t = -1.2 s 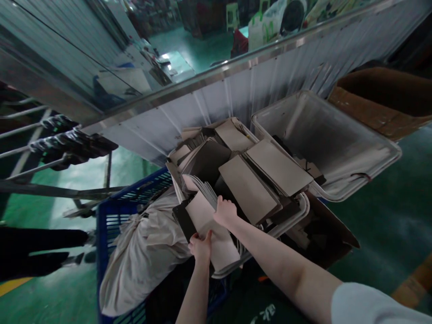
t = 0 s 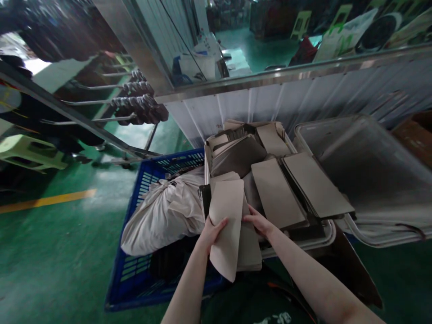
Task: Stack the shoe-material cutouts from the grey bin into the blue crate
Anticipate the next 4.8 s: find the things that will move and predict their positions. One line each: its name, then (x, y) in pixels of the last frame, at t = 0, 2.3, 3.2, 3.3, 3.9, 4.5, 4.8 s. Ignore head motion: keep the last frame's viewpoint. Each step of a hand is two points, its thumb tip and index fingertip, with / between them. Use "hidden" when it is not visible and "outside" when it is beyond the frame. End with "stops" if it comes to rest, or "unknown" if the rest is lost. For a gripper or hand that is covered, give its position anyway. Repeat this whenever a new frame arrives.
stack of grey-beige shoe-material cutouts: (229, 221) (217, 223) (216, 223) (217, 223) (216, 222) (215, 223) (208, 229)
left hand: (225, 219)/(216, 213) (223, 227)/(210, 210) (214, 238)/(212, 225) (214, 237)/(212, 225) (214, 236)/(212, 225) (215, 236)/(212, 226) (205, 239)/(205, 230)
right hand: (243, 220)/(239, 207) (215, 223)/(219, 204) stops

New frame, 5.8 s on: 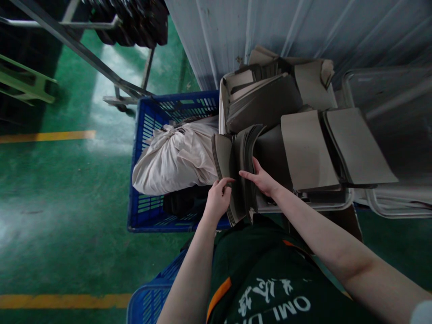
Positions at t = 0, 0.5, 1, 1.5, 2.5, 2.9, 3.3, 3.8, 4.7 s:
stack of grey-beige shoe-material cutouts: (227, 176) (229, 174) (228, 175) (228, 175) (228, 173) (230, 172) (231, 172) (233, 175) outside
stack of dark shoe-material cutouts: (248, 167) (247, 167) (247, 167) (246, 167) (250, 168) (246, 167) (258, 169) stops
left hand: (230, 187)/(235, 180) (244, 185)/(239, 181) (238, 185)/(238, 184) (240, 184)/(238, 183) (237, 185)/(235, 182) (245, 184)/(236, 181) (237, 178)/(213, 165) (232, 179)/(223, 173) outside
right hand: (243, 173)/(247, 155) (243, 173)/(246, 155) (245, 173)/(248, 154) (245, 173)/(248, 154) (250, 171)/(251, 155) (248, 172)/(250, 153) (267, 168)/(277, 151) (269, 165)/(275, 143) (189, 282)/(181, 276)

